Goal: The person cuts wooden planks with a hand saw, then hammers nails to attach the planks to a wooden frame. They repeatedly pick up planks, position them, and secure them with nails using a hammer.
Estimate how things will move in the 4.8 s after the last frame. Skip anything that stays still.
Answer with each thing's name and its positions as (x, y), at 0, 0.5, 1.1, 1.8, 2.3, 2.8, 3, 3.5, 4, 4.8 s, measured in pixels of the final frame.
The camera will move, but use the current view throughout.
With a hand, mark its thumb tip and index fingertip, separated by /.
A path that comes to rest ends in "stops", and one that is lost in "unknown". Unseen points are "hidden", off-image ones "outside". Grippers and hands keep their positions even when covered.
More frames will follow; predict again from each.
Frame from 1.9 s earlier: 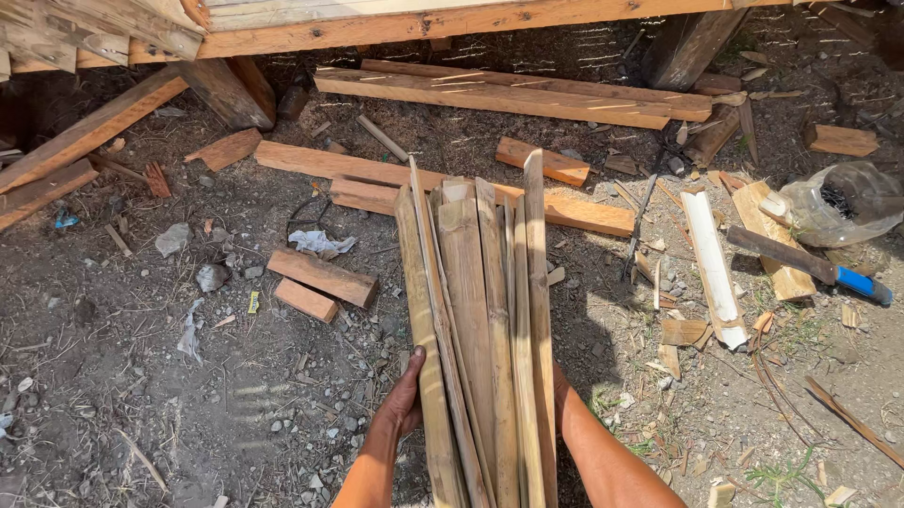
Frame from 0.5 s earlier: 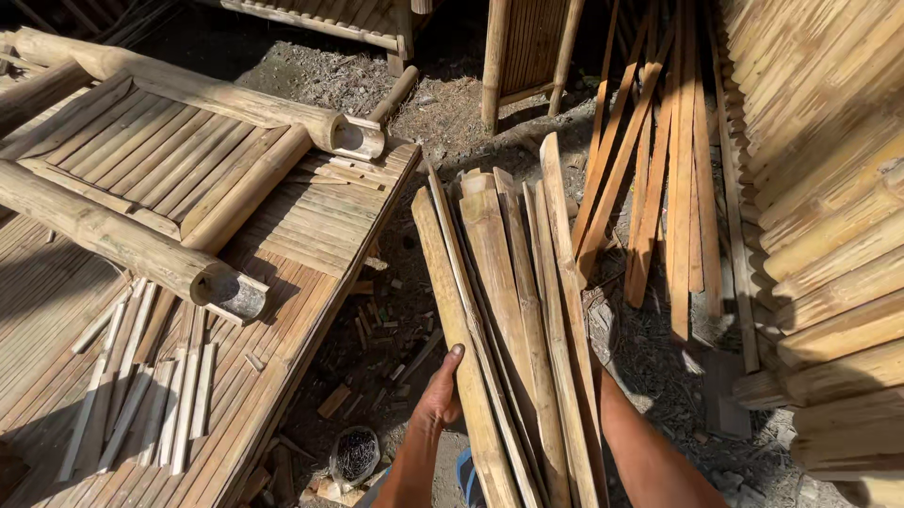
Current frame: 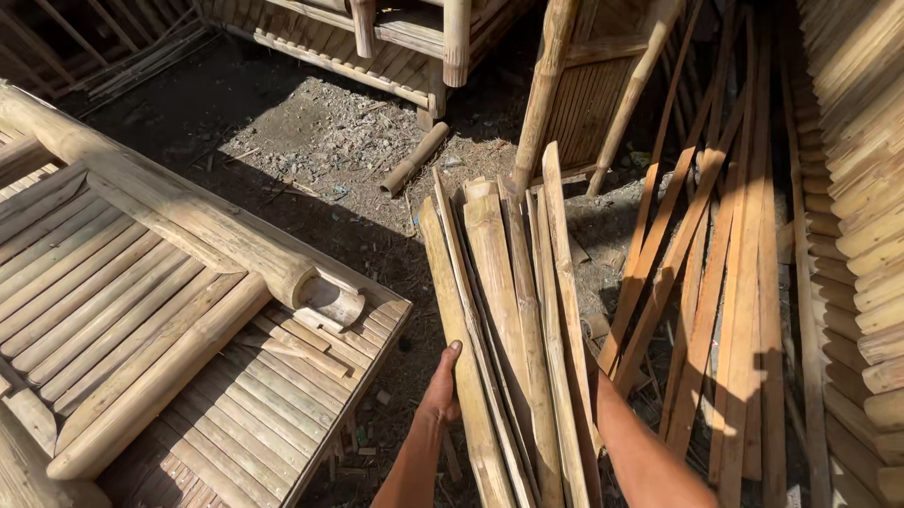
bundle of split bamboo slats: (511, 346) (435, 201) (363, 221) (391, 316) (387, 329) (380, 338) stops
left hand: (456, 335)/(470, 339) (392, 195)/(402, 209) (354, 219)/(361, 232) (403, 307)/(402, 313) (398, 321)/(400, 345) (415, 274)/(409, 279) (435, 280)/(429, 287) (508, 376)/(503, 388) outside outside
right hand: (545, 318)/(524, 325) (445, 153)/(435, 169) (355, 183)/(359, 197) (363, 292)/(370, 301) (375, 309)/(351, 314) (408, 270)/(409, 276) (429, 278)/(431, 282) (498, 383)/(502, 384) outside outside

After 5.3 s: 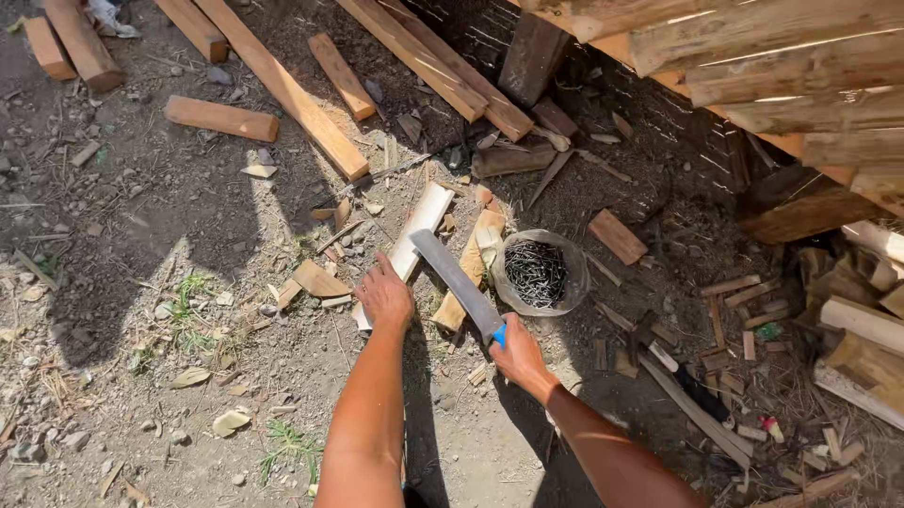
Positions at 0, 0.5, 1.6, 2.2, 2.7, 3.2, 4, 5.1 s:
blue-handled machete: (463, 292) (584, 231) (646, 354) outside outside outside outside outside
short pale bamboo piece: (407, 251) (469, 239) (570, 268) outside outside outside outside outside
short yellowish wood block: (470, 271) (470, 271) (568, 294) outside outside outside outside outside
plastic tub of nails: (538, 272) (538, 272) (587, 342) outside outside outside outside outside
claw hammer with black grip: (671, 367) (671, 367) (678, 424) outside hidden outside outside outside
left hand: (398, 291)/(376, 258) (480, 301)/(438, 262) (548, 329)/(533, 292) outside outside outside outside outside
right hand: (495, 353)/(506, 329) (565, 284)/(588, 286) (640, 365)/(649, 358) outside outside outside outside outside

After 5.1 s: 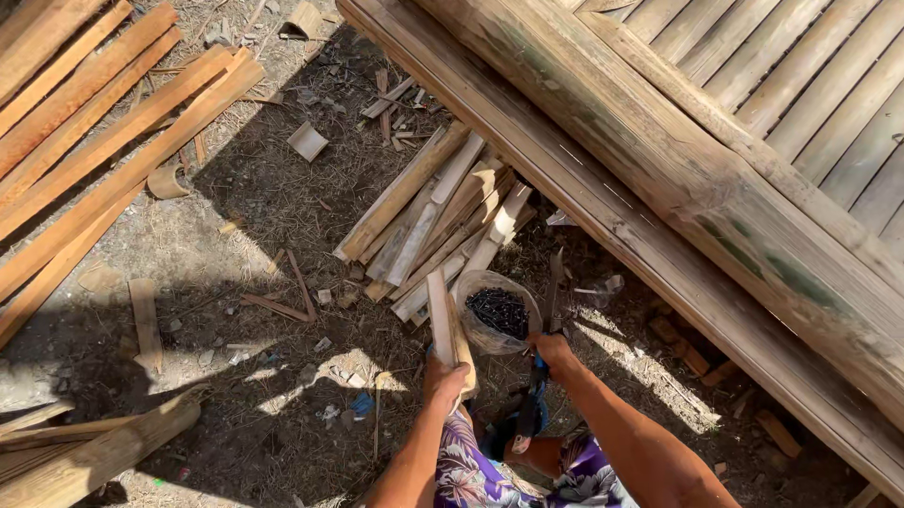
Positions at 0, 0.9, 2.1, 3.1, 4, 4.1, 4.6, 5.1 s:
blue-handled machete: (548, 332) (580, 275) (584, 308) stops
short pale bamboo piece: (441, 325) (497, 270) (580, 274) stops
short yellowish wood block: (462, 346) (511, 284) (519, 289) (508, 285) (507, 275) stops
plastic tub of nails: (496, 312) (543, 255) stops
claw hammer with black grip: (528, 409) (569, 328) (565, 345) (551, 328) stops
long bamboo slat with angled end: hidden (444, 275) (444, 275) (454, 264) (578, 234) (614, 228) (648, 232) (623, 202)
left hand: (467, 369)/(438, 345) (506, 309)/(487, 289) (572, 294)/(577, 284) (457, 277)/(450, 284) (514, 242)/(508, 240) (520, 240)/(513, 239) (541, 263)/(541, 261) (548, 259)/(548, 252)
right hand: (527, 333)/(528, 344) (569, 287)/(571, 292) (557, 328)/(568, 319) (503, 302)/(509, 303) (533, 259)/(532, 256) (560, 250)/(560, 247) (591, 237)/(591, 234) (574, 205)/(579, 199)

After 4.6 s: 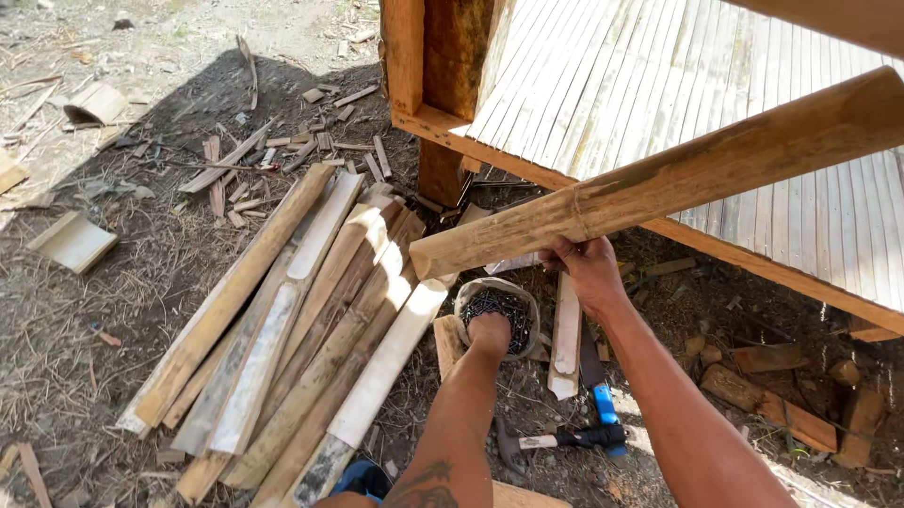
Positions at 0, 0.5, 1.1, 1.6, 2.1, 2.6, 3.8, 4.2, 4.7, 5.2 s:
claw hammer with black grip: (557, 440) (557, 440) (557, 440) (557, 440) (557, 440) (557, 440) (590, 298) (734, 171) (735, 150) (837, 184)
long bamboo slat with angled end: (650, 186) (583, 160) (602, 84) (583, 77) (569, 73) (577, 59) (476, 86) (477, 89) (476, 89) (493, 95)
left hand: (500, 333)/(500, 332) (507, 320)/(503, 312) (404, 183)/(403, 188) (406, 141)/(406, 145) (408, 135)/(405, 136) (388, 130)/(386, 129) (538, 113)/(532, 103) (541, 110)/(533, 101) (555, 81)/(553, 67) (747, 14)/(742, 16)
right hand: (555, 237)/(553, 235) (507, 199)/(512, 192) (515, 130)/(525, 119) (516, 105)/(525, 95) (523, 96)/(530, 88) (525, 98)/(525, 98) (593, 319)/(593, 297) (718, 194)/(740, 168) (728, 163)/(743, 158) (822, 190)/(813, 192)

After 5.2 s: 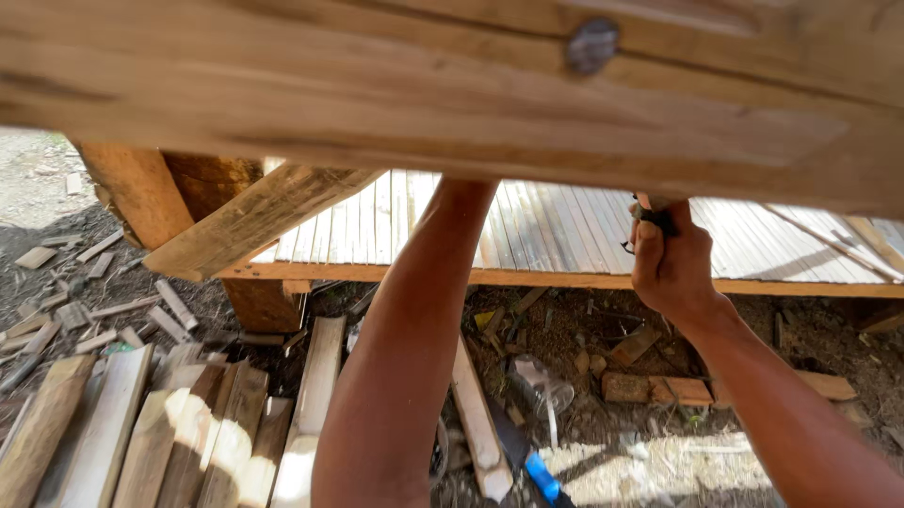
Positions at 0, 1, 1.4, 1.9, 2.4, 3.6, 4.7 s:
claw hammer with black grip: (650, 212) (593, 181) (611, 204) (714, 236) hidden hidden (354, 452)
long bamboo slat with angled end: (290, 205) (332, 176) (311, 190) (284, 208) (277, 206) (270, 191) (378, 166)
left hand: (508, 79)/(505, 82) (525, 70)/(511, 66) (415, 229)/(374, 173) (417, 231)/(380, 169) (415, 235)/(380, 171) (404, 242)/(366, 169) (382, 453)/(392, 446)
right hand: (644, 222)/(636, 224) (608, 198)/(618, 197) (588, 207)/(603, 204) (645, 222)/(656, 219) (635, 232)/(647, 233) (624, 163)/(626, 193) (469, 381)/(475, 370)

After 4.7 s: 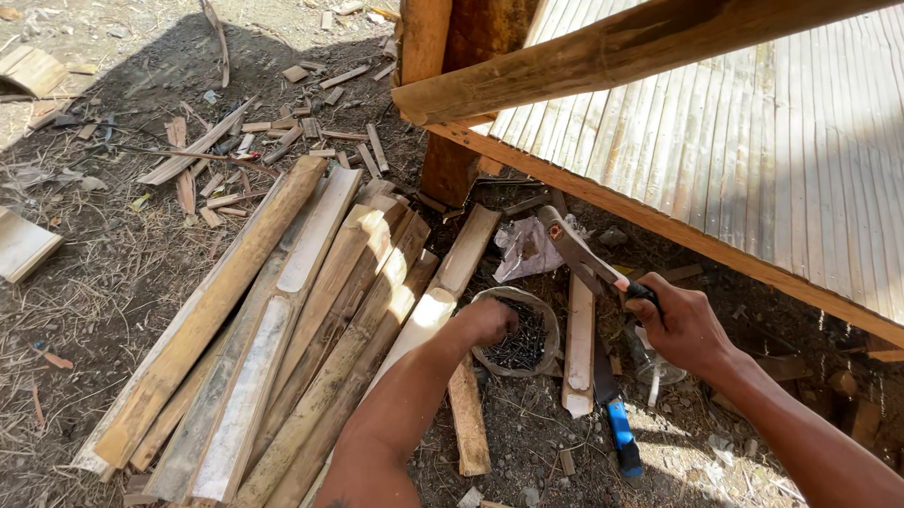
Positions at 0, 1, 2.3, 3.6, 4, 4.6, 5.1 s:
claw hammer with black grip: (614, 279) (436, 208) (458, 174) (455, 164) (480, 370) (490, 420) (470, 416)
long bamboo slat with pale inside: (427, 317) (427, 317) (427, 317) (427, 317) (427, 317) (405, 309) (388, 301)
left hand: (502, 330)/(510, 329) (408, 130)/(408, 126) (408, 141)/(394, 94) (370, 198)/(382, 190) (422, 250)/(424, 246) (400, 292)/(408, 289) (383, 270)/(386, 271)
right hand: (632, 301)/(638, 296) (465, 204)/(469, 185) (477, 202)/(492, 193) (469, 204)/(497, 204) (500, 380)/(521, 371) (515, 434)/(521, 416) (435, 405)/(444, 396)

